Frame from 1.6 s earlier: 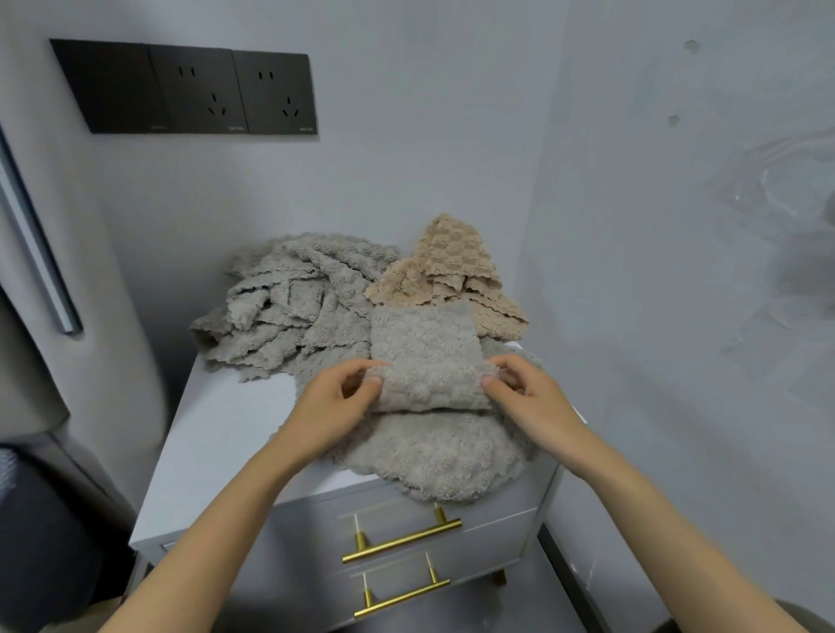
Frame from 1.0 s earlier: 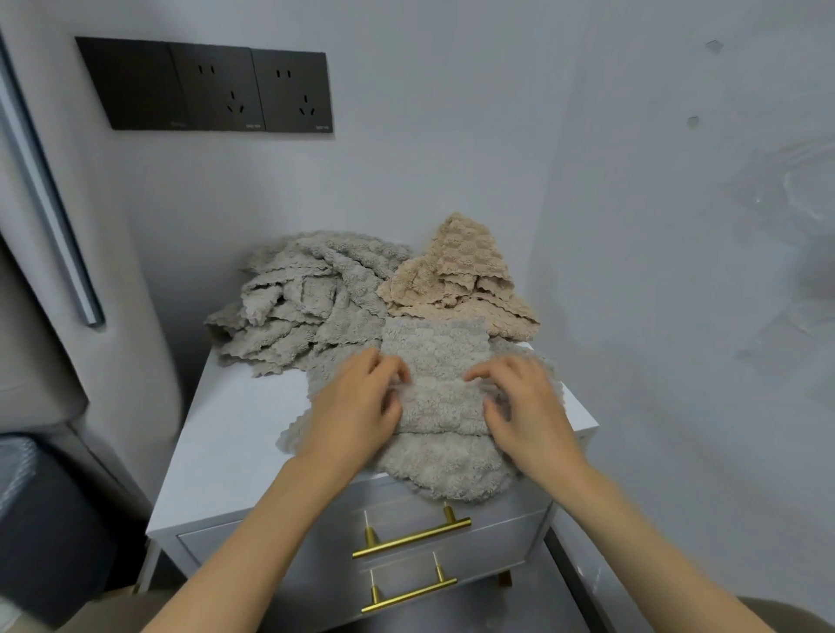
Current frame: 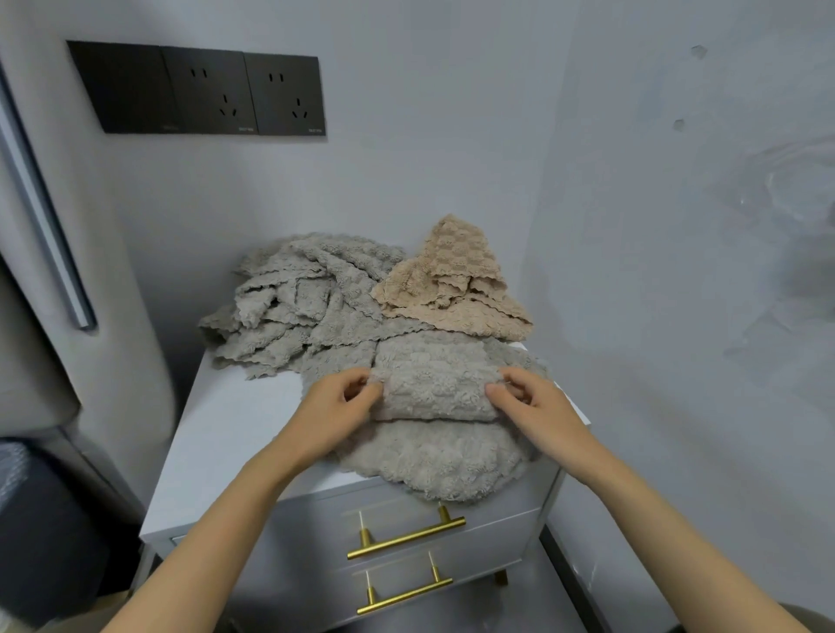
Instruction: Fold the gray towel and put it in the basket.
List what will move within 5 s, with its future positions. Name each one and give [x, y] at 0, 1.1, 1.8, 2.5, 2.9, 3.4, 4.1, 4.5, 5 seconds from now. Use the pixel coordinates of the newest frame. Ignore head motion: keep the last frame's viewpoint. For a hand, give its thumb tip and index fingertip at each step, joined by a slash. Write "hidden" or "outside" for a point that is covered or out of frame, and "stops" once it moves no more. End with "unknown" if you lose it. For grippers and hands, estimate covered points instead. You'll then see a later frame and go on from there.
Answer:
gray textured towel: [434, 381] [428, 391] [433, 400] [449, 398] [548, 452] outside outside outside outside
left hand: [379, 383]/[369, 409] [389, 409]/[415, 369] [404, 376]/[376, 400] [420, 353]/[418, 363] [512, 389]/[510, 381] outside/[792, 553] outside outside outside
right hand: [484, 383]/[490, 399] [464, 411]/[437, 368] [446, 381]/[476, 409] [464, 380]/[447, 383] [545, 461]/[527, 423] outside/[767, 575] outside outside outside

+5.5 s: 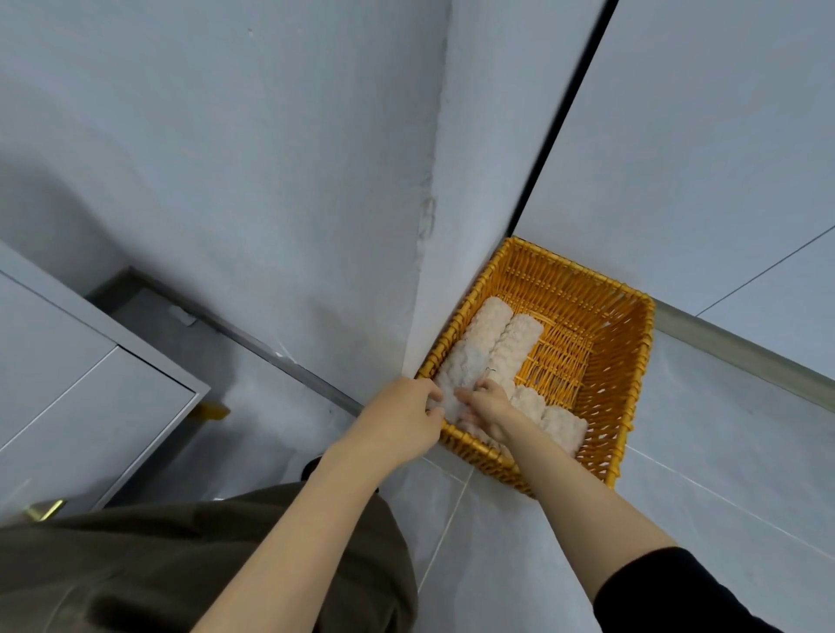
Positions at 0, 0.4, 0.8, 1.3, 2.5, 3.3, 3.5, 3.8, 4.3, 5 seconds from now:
gray textured towel: [461, 376] [455, 375] [457, 383] [451, 465] hidden hidden hidden hidden hidden hidden
left hand: [440, 400]/[446, 384] [438, 397]/[441, 380] [426, 393]/[431, 375] [332, 367]/[345, 338] outside outside unknown
right hand: [454, 393]/[468, 389] [453, 395]/[474, 350] [462, 388]/[475, 356] [417, 402]/[391, 379] outside outside outside outside outside unknown

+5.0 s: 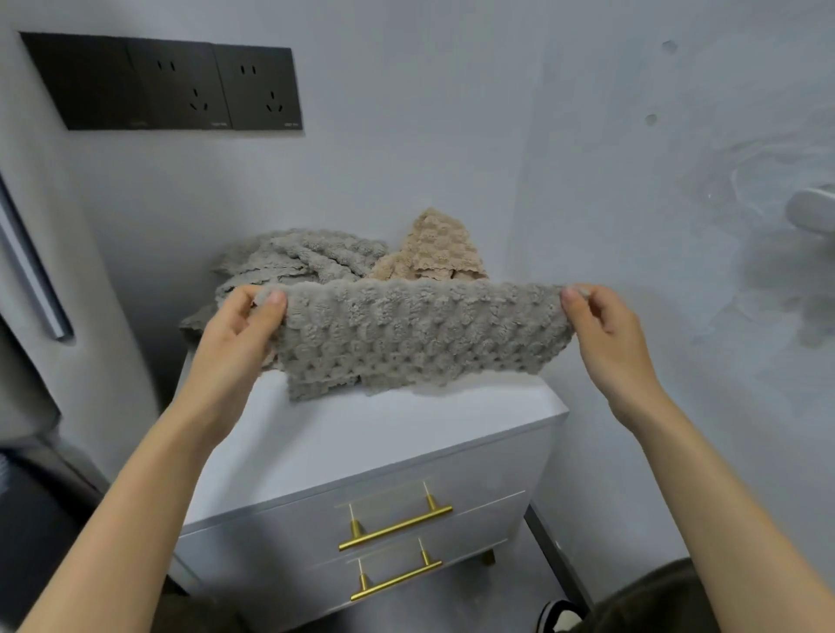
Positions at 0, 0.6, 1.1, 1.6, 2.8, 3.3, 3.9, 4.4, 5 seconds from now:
gray textured towel: [420, 334] [416, 393] [415, 395] [416, 383] [418, 386] [423, 398] [422, 398] [435, 380] [422, 357]
left hand: [283, 294]/[292, 306] [308, 346]/[300, 345] [307, 363]/[301, 378] [294, 341]/[289, 352] [308, 388]/[286, 395] [359, 363]/[354, 331] [351, 359]/[337, 338] [371, 372]/[357, 386] [407, 401]/[418, 397]
right hand: [565, 288]/[561, 312] [495, 335]/[501, 331] [496, 363]/[516, 376] [509, 344]/[517, 353] [507, 370]/[524, 356] [497, 346]/[512, 338] [495, 354]/[528, 376] [536, 294]/[529, 286] [429, 260]/[429, 256]

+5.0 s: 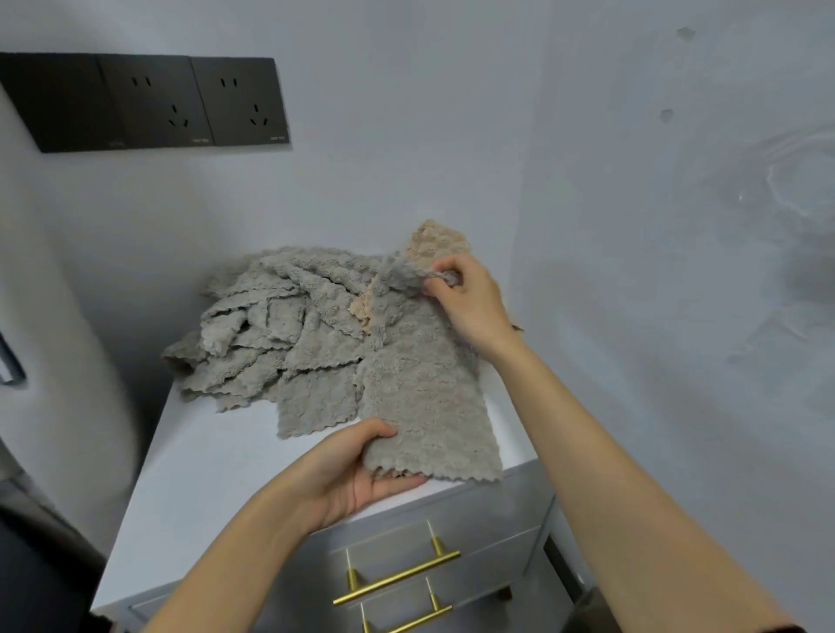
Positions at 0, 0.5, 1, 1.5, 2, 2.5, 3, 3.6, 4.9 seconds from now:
left hand: [403, 435]/[417, 429] [388, 429]/[370, 417] [373, 434]/[389, 431] [396, 478]/[412, 445] [385, 440]/[387, 442] [385, 423]/[373, 423] [392, 452]/[409, 439] [382, 432]/[388, 435] [382, 443]/[409, 420]
right hand: [425, 277]/[425, 273] [421, 334]/[411, 324] [453, 498]/[445, 455] [473, 465]/[453, 454] [476, 430]/[471, 433] [476, 418]/[473, 410] [473, 459]/[446, 448] [482, 418]/[472, 418] [479, 438]/[456, 409]

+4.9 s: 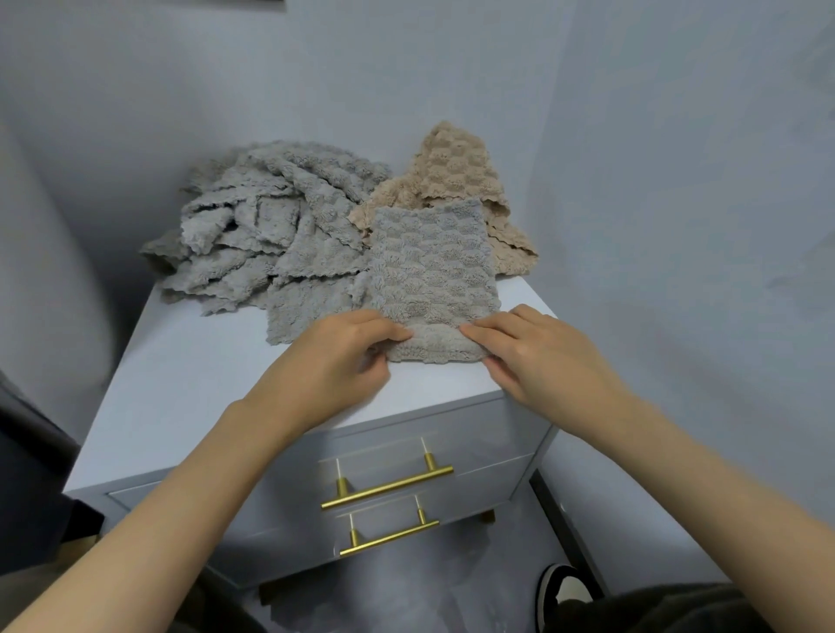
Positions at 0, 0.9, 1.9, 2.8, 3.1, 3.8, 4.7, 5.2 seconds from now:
gray textured towel: [432, 287] [442, 303] [445, 310] [434, 335] [432, 335] [444, 354] [476, 341] [625, 430]
left hand: [381, 353]/[411, 331] [394, 324]/[394, 318] [394, 332]/[418, 318] [395, 362]/[417, 338] [394, 365]/[418, 328] [401, 324]/[373, 330] [414, 294]/[386, 313] [535, 307]/[496, 318]
right hand: [485, 355]/[463, 325] [503, 330]/[493, 315] [494, 331]/[495, 336] [480, 369]/[449, 342] [482, 373]/[451, 335] [472, 335]/[484, 358] [506, 317]/[514, 319] [574, 370]/[591, 372]

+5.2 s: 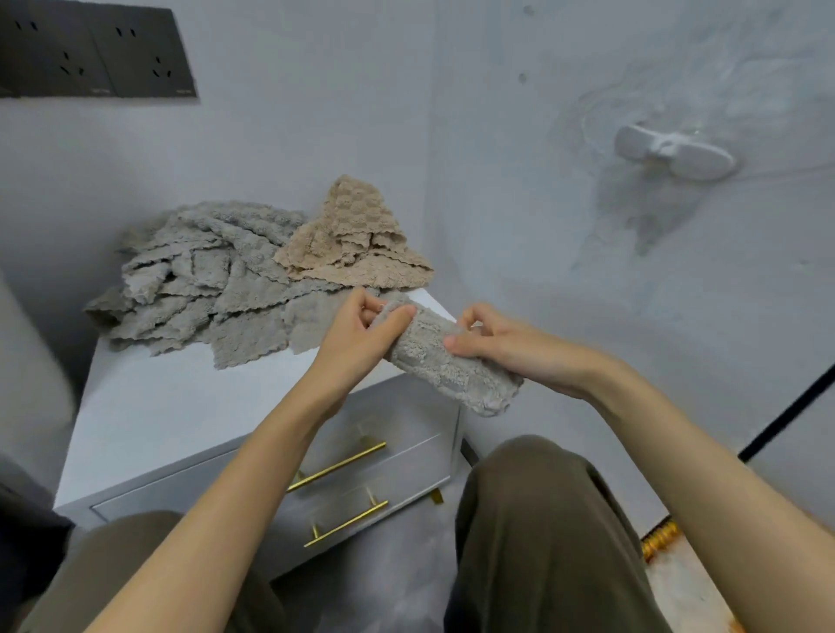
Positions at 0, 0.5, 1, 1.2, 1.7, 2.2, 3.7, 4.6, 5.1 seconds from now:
gray textured towel: [446, 356] [671, 467] outside outside outside [708, 630] outside hidden hidden
beige textured towel: [354, 243] [354, 243] [354, 243] [354, 243] [354, 243] [354, 243] [354, 243] [354, 243] [338, 227]
left hand: [413, 304]/[390, 316] [609, 376]/[589, 385] [771, 553]/[783, 563] [755, 592]/[754, 589] [685, 605]/[689, 594] [674, 596]/[680, 588] [605, 436]/[620, 428] [276, 313]/[289, 294] [297, 302]/[303, 278]
right hand: [439, 339]/[454, 340] [643, 434]/[654, 426] outside outside outside outside [674, 494]/[650, 463] [384, 291]/[380, 267] [381, 242]/[376, 252]

